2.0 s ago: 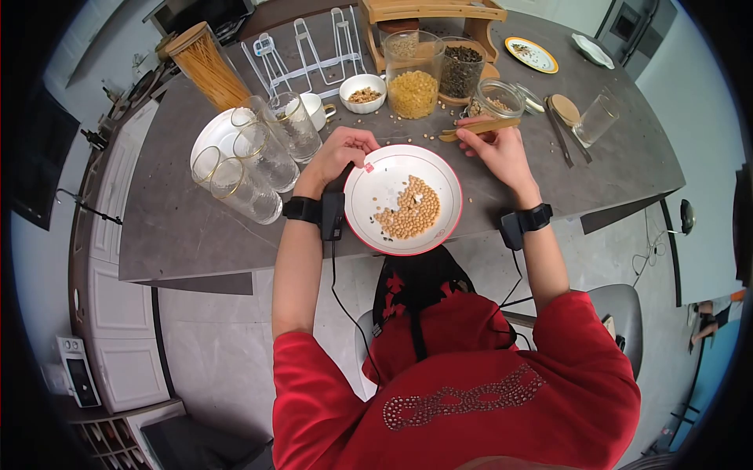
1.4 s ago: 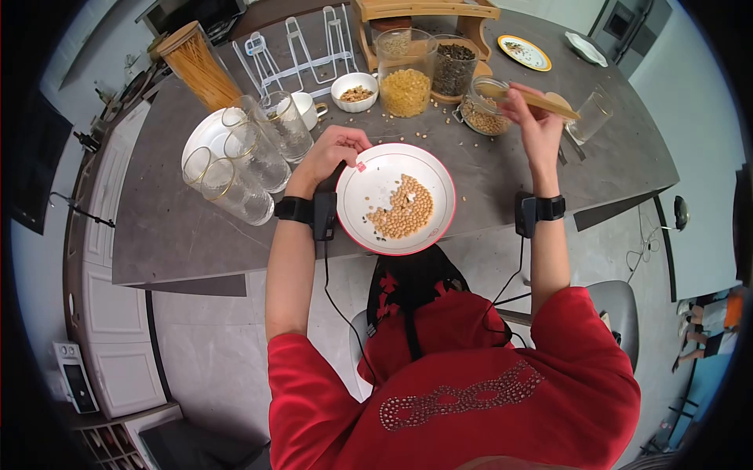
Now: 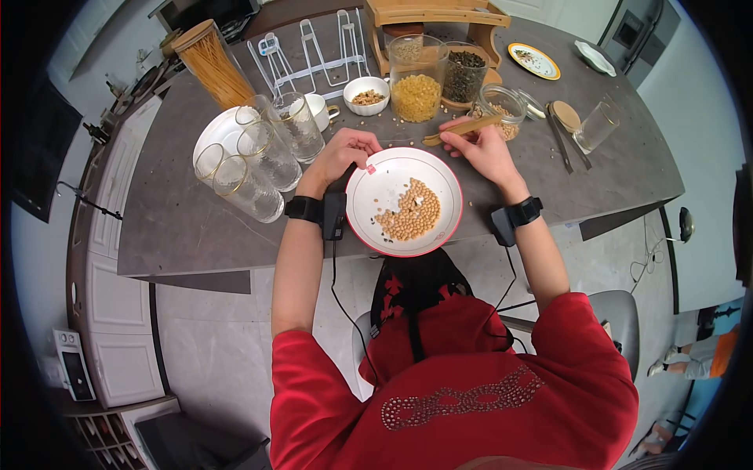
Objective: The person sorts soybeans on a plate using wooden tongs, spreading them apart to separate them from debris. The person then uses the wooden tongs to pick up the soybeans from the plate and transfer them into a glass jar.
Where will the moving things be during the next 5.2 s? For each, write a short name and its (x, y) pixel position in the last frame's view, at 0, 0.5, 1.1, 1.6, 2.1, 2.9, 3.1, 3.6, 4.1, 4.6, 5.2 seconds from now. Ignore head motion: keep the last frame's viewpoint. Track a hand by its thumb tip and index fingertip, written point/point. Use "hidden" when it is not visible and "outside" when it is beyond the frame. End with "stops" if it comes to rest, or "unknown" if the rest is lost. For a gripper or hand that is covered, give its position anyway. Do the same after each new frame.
wooden tongs: (464, 128) (536, 105) (484, 123) (480, 122) (486, 121) (484, 124) (463, 128) (476, 117) (482, 110) (426, 112) (442, 109)
right hand: (446, 135)/(444, 128) (519, 96)/(517, 90) (468, 127)/(475, 119) (462, 126)/(467, 115) (468, 125)/(470, 120) (466, 127)/(468, 115) (444, 137)/(443, 125) (459, 120)/(457, 112) (461, 112)/(462, 101) (412, 120)/(409, 105) (423, 118)/(422, 111)

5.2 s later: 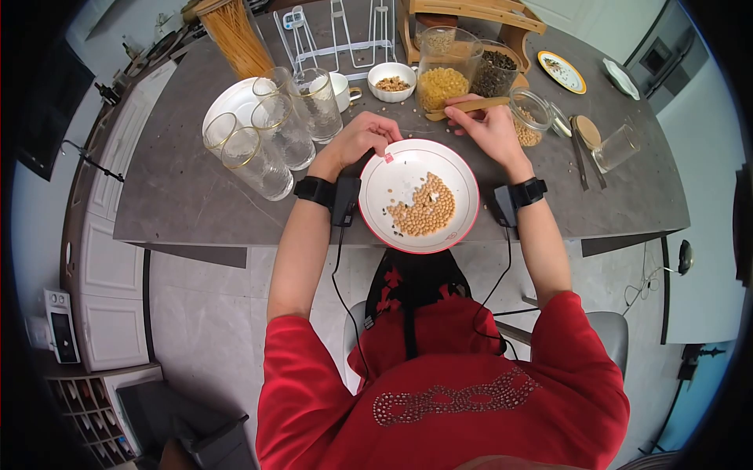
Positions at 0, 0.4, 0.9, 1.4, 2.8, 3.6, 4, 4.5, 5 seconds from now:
wooden tongs: (468, 106) (483, 118) (502, 122) (539, 123) (580, 111) (505, 113) (543, 110) (524, 118) (557, 118)
right hand: (447, 113)/(447, 105) (462, 124)/(460, 119) (486, 125)/(481, 117) (521, 116)/(517, 106) (559, 98)/(558, 94) (492, 112)/(492, 110) (528, 104)/(526, 101) (507, 116)/(508, 109) (537, 104)/(537, 100)

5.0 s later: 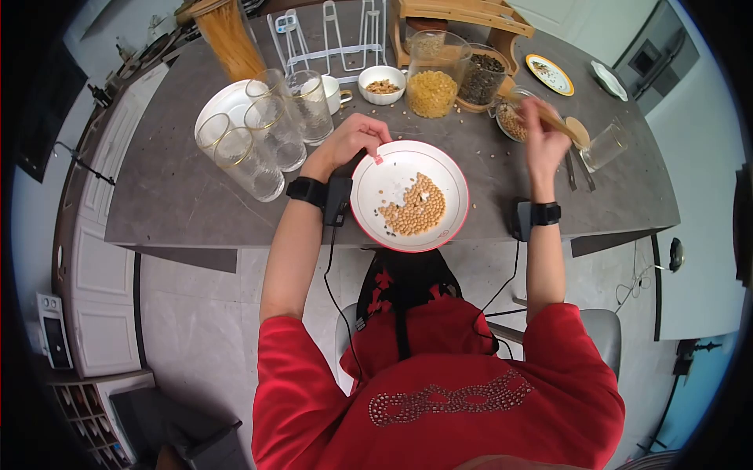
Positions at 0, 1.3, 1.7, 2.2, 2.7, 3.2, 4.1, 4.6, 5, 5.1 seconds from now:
wooden tongs: (545, 117) (506, 111) (484, 109) (572, 104) (479, 108) (477, 113) (495, 134) (495, 146) stops
right hand: (525, 105)/(525, 100) (488, 107)/(489, 101) (470, 107)/(471, 105) (550, 89)/(548, 87) (467, 108)/(465, 99) (467, 115)/(460, 102) (480, 134)/(478, 126) (476, 151)/(471, 145) stops

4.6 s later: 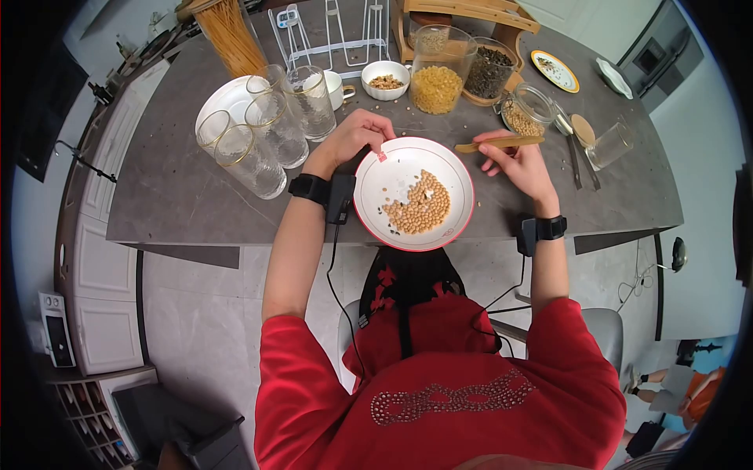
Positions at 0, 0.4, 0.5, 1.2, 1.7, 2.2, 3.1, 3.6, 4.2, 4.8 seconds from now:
wooden tongs: (500, 143) (504, 145) (502, 146) (519, 140) (555, 129) (564, 150) (565, 137) (540, 146) (519, 165) (519, 175)
right hand: (481, 148)/(476, 142) (486, 146)/(481, 139) (485, 149)/(480, 141) (504, 144)/(498, 135) (542, 123)/(534, 114) (549, 148)/(544, 141) (551, 134)/(546, 125) (529, 146)/(524, 138) (510, 167)/(501, 159) (507, 183)/(500, 178)

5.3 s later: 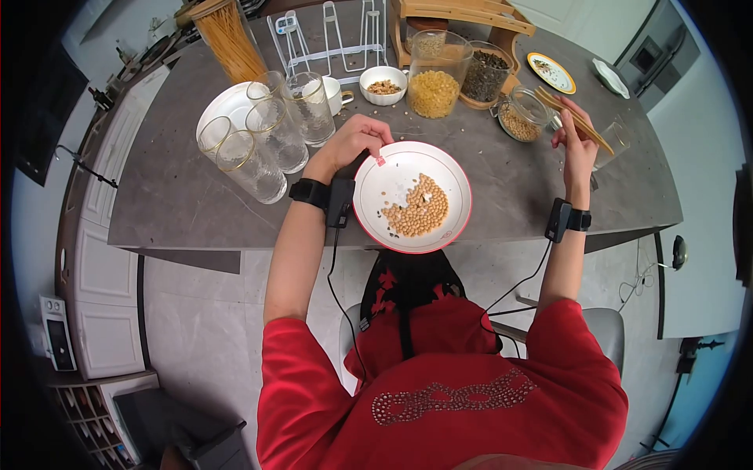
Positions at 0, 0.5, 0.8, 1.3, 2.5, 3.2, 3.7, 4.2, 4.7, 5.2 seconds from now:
wooden tongs: (575, 119) (567, 78) (546, 77) (545, 91) (538, 112) (538, 113) (527, 111) (488, 115) (469, 144) (464, 150)
red-rimmed white plate of soybeans: (412, 197) (413, 197) (416, 193) (418, 190) stops
right hand: (564, 111)/(561, 100) (562, 68)/(551, 66) (542, 65)/(531, 72) (536, 75)/(524, 88) (519, 95)/(518, 108) (517, 95)/(516, 105) (509, 95)/(507, 102) (468, 116)/(461, 106) (448, 157)/(444, 144) (444, 167)/(440, 155)

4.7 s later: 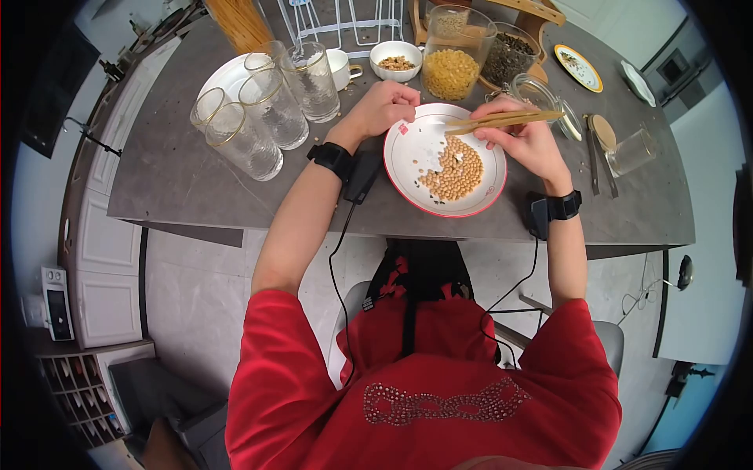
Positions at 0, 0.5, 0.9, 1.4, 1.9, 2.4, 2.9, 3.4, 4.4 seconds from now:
wooden tongs: (502, 119) (496, 124) (553, 95) (513, 116) (493, 121) (547, 101) (488, 117) (537, 107) (567, 102)
right hand: (481, 130)/(476, 117) (475, 140)/(471, 129) (525, 98)/(526, 84) (486, 124)/(485, 114) (472, 133)/(470, 123) (520, 102)/(518, 92) (469, 128)/(466, 119) (511, 113)/(508, 102) (544, 101)/(541, 90)

